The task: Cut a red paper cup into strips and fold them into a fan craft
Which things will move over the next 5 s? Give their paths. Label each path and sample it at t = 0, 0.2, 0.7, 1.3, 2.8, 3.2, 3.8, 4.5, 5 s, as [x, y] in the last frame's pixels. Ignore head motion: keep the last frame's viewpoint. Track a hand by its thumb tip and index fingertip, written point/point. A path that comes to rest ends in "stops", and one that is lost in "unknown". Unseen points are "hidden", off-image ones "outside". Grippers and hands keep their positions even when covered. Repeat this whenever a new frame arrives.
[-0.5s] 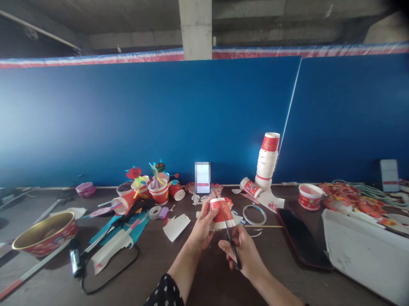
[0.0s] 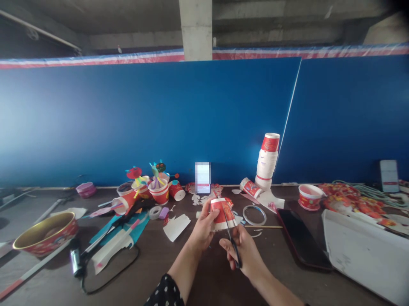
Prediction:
left hand: [220, 207]/[217, 198] [222, 209]/[219, 200] [222, 210]/[220, 200] [223, 210]/[219, 199] [210, 202]/[208, 196] [211, 203]/[209, 196] [213, 203]/[212, 196] [216, 204]/[214, 197] [220, 206]/[218, 199]

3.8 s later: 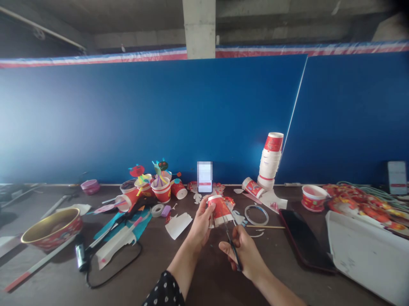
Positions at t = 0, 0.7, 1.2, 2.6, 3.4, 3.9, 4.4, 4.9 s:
red and white paper cup with cut strips: [220, 211] [221, 212] [224, 214] [227, 216] [227, 215] [217, 210] stops
black-handled scissors: [231, 241] [231, 239] [233, 237] [235, 235] [236, 234] [232, 238] stops
left hand: [215, 202]/[214, 195] [218, 203]/[216, 196] [222, 205]/[220, 198] [225, 207]/[223, 200] [221, 203]/[222, 200] [211, 199]/[212, 197] [214, 200]/[213, 196] [215, 200]/[214, 197]
right hand: [219, 240]/[234, 238] [220, 240]/[234, 238] [221, 237]/[235, 237] [223, 235]/[232, 232] [223, 233]/[233, 232] [223, 238]/[235, 238] [218, 242]/[233, 239] [218, 242]/[234, 238]

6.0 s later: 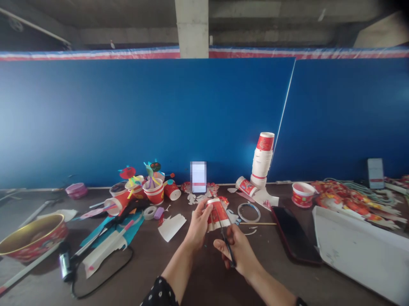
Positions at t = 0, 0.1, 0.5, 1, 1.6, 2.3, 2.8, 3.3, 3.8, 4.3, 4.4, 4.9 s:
right hand: [213, 239]/[228, 236] [214, 238]/[229, 236] [214, 238]/[228, 237] [215, 236]/[222, 229] [216, 234]/[222, 230] [215, 235]/[222, 231] [215, 236]/[223, 231] [216, 235]/[228, 236] stops

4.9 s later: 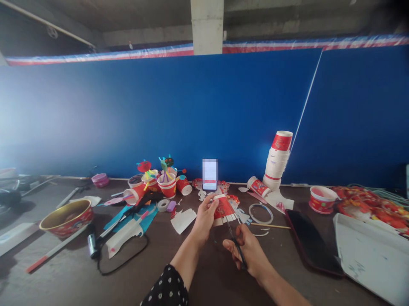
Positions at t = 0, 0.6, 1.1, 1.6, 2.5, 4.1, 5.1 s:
red and white paper cup with cut strips: [224, 209] [224, 209] [224, 209] [229, 213] [230, 215] [230, 215] [215, 208]
black-handled scissors: [235, 240] [235, 240] [235, 239] [237, 236] [239, 235] [238, 236] [246, 233]
left hand: [220, 198]/[219, 195] [220, 198]/[219, 194] [220, 198]/[219, 195] [227, 201]/[226, 199] [229, 203]/[228, 201] [229, 203]/[227, 201] [208, 195]/[206, 196]
right hand: [223, 237]/[237, 235] [223, 237]/[238, 236] [223, 238]/[238, 239] [226, 234]/[240, 235] [224, 236]/[240, 235] [225, 234]/[239, 235] [254, 249]/[253, 233]

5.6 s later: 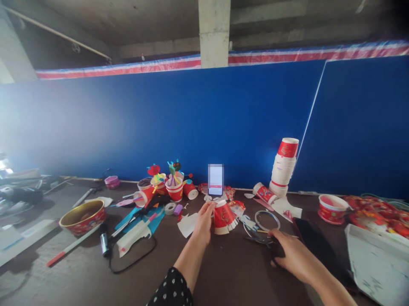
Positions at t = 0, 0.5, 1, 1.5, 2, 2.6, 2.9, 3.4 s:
red and white paper cup with cut strips: [224, 217] [227, 218] [229, 220] [232, 221] [236, 222] [238, 232] [240, 236] [239, 231]
black-handled scissors: [261, 241] [268, 239] [269, 236] [278, 239] stops
left hand: [217, 202]/[216, 206] [220, 212]/[219, 202] [223, 216]/[223, 205] [227, 217]/[225, 207] [238, 222]/[229, 206] [232, 212]/[229, 216] [235, 213]/[229, 217] unknown
right hand: [280, 257]/[267, 236] [282, 242]/[273, 235] [278, 234]/[272, 233] [247, 220]/[247, 219] [240, 212]/[242, 207] [239, 218]/[239, 214] [238, 219]/[240, 215] [245, 217]/[247, 213]

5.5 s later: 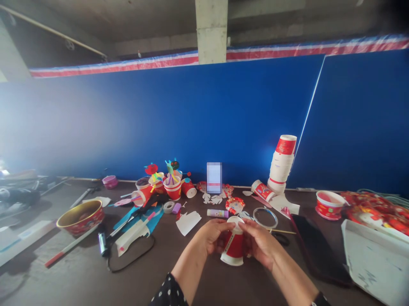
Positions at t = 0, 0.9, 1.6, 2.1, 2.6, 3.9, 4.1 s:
red and white paper cup with cut strips: [235, 241] [236, 239] [238, 241] [233, 238] [228, 242] [234, 252] [234, 253]
left hand: [237, 219]/[233, 225] [232, 217]/[231, 217] [231, 221]/[234, 224] [230, 221]/[231, 219] [227, 218]/[226, 213] [229, 233]/[231, 214] [229, 232]/[230, 213]
right hand: [237, 221]/[239, 220] [240, 225]/[237, 209] [245, 222]/[239, 206] [243, 223]/[240, 206] [237, 228]/[240, 206] stops

